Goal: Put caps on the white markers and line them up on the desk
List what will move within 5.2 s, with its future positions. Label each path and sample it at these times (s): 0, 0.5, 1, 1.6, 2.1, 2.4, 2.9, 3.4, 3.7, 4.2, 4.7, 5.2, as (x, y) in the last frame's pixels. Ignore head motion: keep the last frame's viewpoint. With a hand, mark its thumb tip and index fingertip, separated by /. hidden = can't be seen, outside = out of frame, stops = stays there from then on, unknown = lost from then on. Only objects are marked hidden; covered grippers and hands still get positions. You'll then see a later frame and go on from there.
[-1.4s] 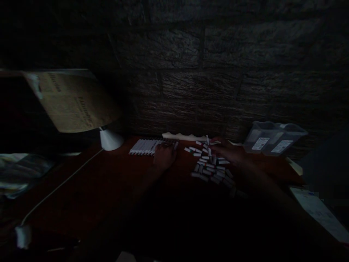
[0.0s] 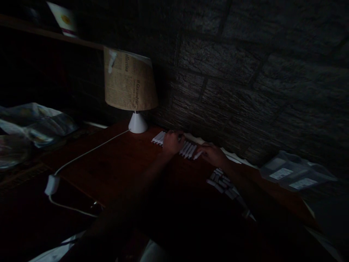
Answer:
white marker: (233, 159) (233, 159) (233, 159) (222, 158) (213, 157) (208, 157) (197, 154) stops
pile of white marker caps: (225, 183) (225, 183) (225, 183) (225, 183) (225, 183) (225, 183) (225, 183) (225, 183) (225, 183) (227, 178) (227, 178) (225, 175)
left hand: (184, 137)/(185, 135) (189, 150)/(188, 150) (190, 150)/(189, 148) (194, 153)/(194, 146) (196, 155)/(196, 148) (195, 153)/(194, 148) (194, 152)/(192, 148) (196, 154)/(193, 147) (196, 151)/(194, 145) (221, 184)/(220, 158) (220, 188)/(220, 167) (222, 192)/(221, 163)
right hand: (204, 154)/(197, 153) (196, 155)/(190, 152) (196, 156)/(191, 152) (229, 160)/(229, 161) (232, 161)/(233, 162) (208, 154)/(208, 154) (198, 153)/(199, 154) (198, 152)/(198, 155) (209, 147)/(208, 152) (222, 164)/(216, 159) (239, 176)/(233, 175) (232, 199)/(240, 175)

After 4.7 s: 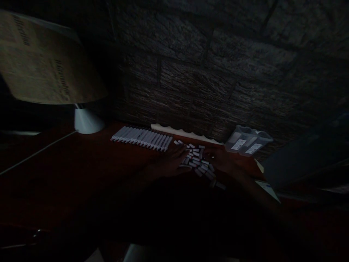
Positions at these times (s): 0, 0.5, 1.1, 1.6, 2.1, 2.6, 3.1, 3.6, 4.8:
pile of white marker caps: (197, 160) (199, 158) (209, 155) (207, 153) (202, 150) (202, 151) (202, 153) (200, 152) (198, 149)
left hand: (189, 171)/(189, 152) (192, 174)/(190, 148) (196, 161)/(195, 145) (198, 169)/(200, 151) (198, 169)/(196, 141) (198, 166)/(198, 141) (197, 166)/(198, 140) (194, 157)/(197, 146) (186, 160)/(182, 141)
right hand: (205, 156)/(201, 156) (202, 177)/(206, 155) (200, 153)/(200, 144) (202, 152)/(199, 146) (201, 149)/(199, 142) (201, 145)/(198, 141) (200, 145)/(199, 139) (207, 142)/(202, 142) (206, 154)/(211, 148)

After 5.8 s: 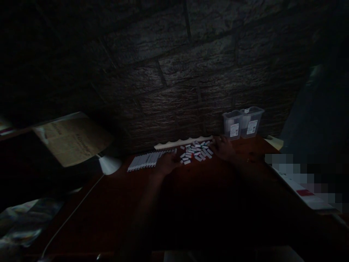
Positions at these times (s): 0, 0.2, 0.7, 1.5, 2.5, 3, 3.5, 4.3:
left hand: (181, 164)/(177, 160) (181, 162)/(181, 162) (184, 159)/(183, 152) (188, 159)/(187, 151) (176, 161)/(170, 161) (175, 162)/(171, 162) (189, 159)/(190, 159) (196, 156)/(189, 146)
right hand: (211, 145)/(212, 138) (210, 145)/(211, 142) (204, 153)/(202, 146) (203, 155)/(202, 147) (207, 150)/(210, 147) (208, 150)/(209, 147) (207, 150)/(207, 147) (213, 144)/(215, 141)

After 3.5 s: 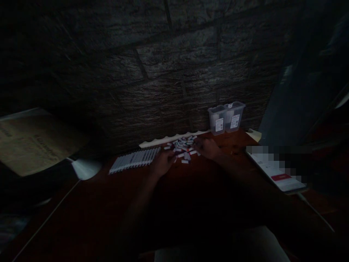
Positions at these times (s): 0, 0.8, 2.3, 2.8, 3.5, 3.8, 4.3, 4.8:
pile of white marker caps: (184, 148) (188, 149) (187, 148) (188, 151) (190, 154) stops
left hand: (176, 157)/(177, 157) (183, 152)/(176, 143) (189, 160)/(178, 141) (191, 160)/(185, 138) (194, 164)/(186, 142) (173, 150)/(173, 138) (162, 142)/(165, 147) (159, 153)/(160, 155)
right hand: (193, 146)/(194, 143) (199, 140)/(201, 137) (192, 145)/(191, 140) (184, 140)/(183, 139) (193, 142)/(191, 143) (200, 150)/(199, 147) (205, 145)/(202, 145) (205, 147)/(202, 148)

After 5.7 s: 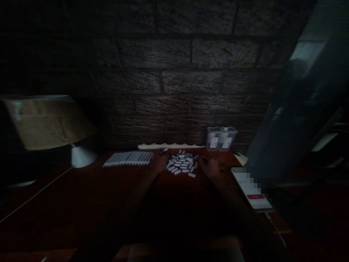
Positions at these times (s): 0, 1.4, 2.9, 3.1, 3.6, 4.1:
white marker: hidden (167, 144) (207, 158) (204, 158) (202, 155) (201, 157)
white marker cap: hidden hidden hidden hidden (179, 158) (187, 175)
left hand: (166, 155)/(167, 154) (166, 150)/(168, 150) (179, 173)/(176, 174) (182, 175)/(181, 174) (182, 161)/(184, 156) (191, 181)/(187, 182)
right hand: (197, 156)/(194, 159) (191, 160)/(190, 163) (201, 147)/(201, 155) (200, 146)/(200, 156) (201, 146)/(196, 155) (195, 150)/(195, 160)

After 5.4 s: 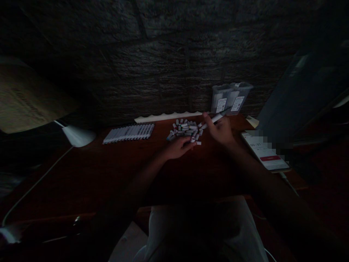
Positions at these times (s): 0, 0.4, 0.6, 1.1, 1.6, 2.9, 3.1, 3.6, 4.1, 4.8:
white marker: (213, 121) (206, 127) (205, 128) (216, 120) (214, 120) (206, 124) (207, 124) (209, 124) (208, 127) (215, 110)
white marker cap: (193, 140) (194, 140) (194, 140) (194, 141) (193, 141) (185, 135) (177, 128) (186, 136) (186, 134) (187, 133)
left hand: (196, 143)/(193, 149) (196, 144)/(194, 149) (196, 144)/(193, 150) (197, 144)/(194, 149) (196, 144)/(197, 145) (190, 138)/(189, 137) (182, 130)/(180, 126) (192, 139)/(187, 137) (191, 137)/(187, 134) (191, 136)/(190, 133)
right hand: (204, 115)/(205, 127) (194, 126)/(197, 137) (192, 127)/(197, 138) (207, 114)/(210, 126) (204, 115)/(207, 127) (197, 122)/(203, 132) (199, 120)/(204, 131) (202, 116)/(202, 125) (201, 117)/(204, 127) (201, 115)/(200, 122)

